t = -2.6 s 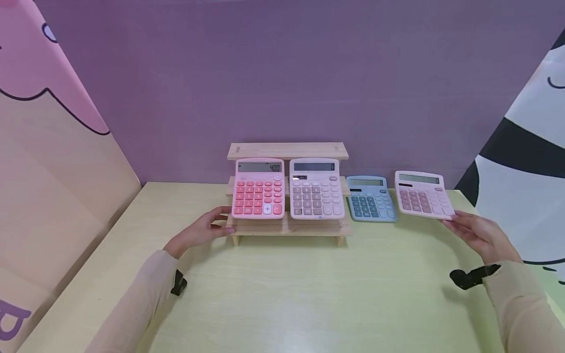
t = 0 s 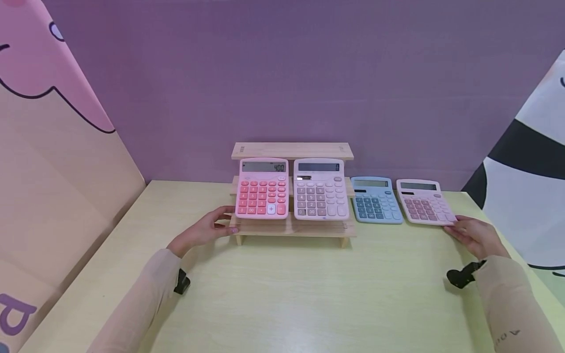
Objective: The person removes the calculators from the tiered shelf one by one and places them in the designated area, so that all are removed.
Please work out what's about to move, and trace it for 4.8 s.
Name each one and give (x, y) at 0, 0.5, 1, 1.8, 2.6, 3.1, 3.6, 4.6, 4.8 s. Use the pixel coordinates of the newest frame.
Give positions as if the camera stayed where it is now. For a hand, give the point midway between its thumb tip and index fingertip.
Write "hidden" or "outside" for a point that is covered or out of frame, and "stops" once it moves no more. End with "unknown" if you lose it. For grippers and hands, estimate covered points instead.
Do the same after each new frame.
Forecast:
right hand: (455, 215) (460, 216) (457, 216) (461, 210) (421, 208) (398, 211) (374, 212) (356, 209) (355, 209)

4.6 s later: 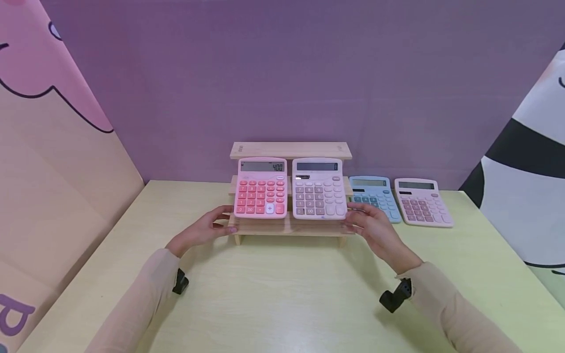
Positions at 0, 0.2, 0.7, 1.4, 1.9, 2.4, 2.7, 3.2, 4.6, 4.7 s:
pale pink calculator: (319, 188) (319, 188) (319, 188) (319, 188) (319, 189) (325, 188) (329, 189) (348, 193) (392, 212) (392, 214)
right hand: (354, 208) (353, 208) (352, 208) (353, 208) (354, 207) (358, 207) (364, 208) (382, 212) (430, 234) (429, 237)

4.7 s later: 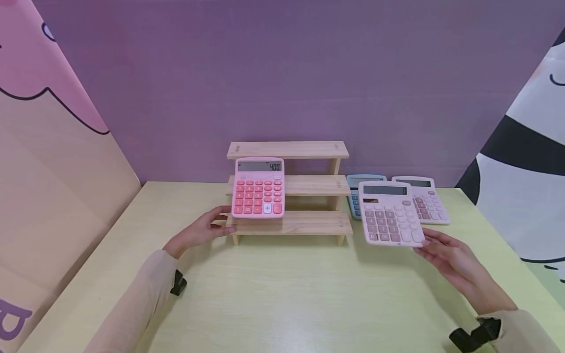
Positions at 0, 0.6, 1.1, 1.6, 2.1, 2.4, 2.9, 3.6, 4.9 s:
pale pink calculator: (389, 213) (384, 226) (384, 231) stops
right hand: (427, 234) (423, 244) (422, 247) stops

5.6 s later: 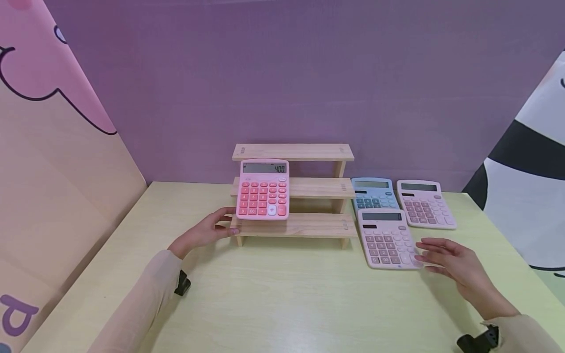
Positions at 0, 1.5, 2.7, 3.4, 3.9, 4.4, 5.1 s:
right hand: (424, 241) (336, 228) (299, 210) (297, 209) (299, 209) (302, 211) (311, 211)

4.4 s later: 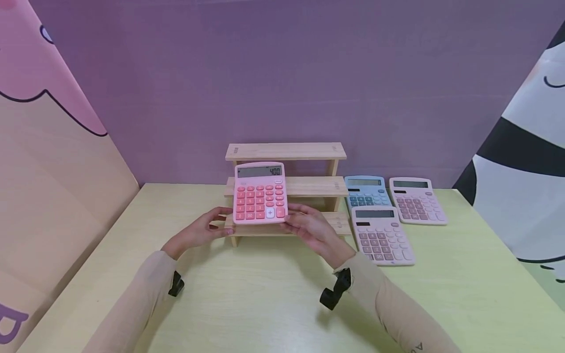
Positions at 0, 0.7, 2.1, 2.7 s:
pink calculator with coral keys: (260, 193) (267, 194) (315, 195) (345, 195)
right hand: (296, 210) (304, 210) (352, 214) (382, 215)

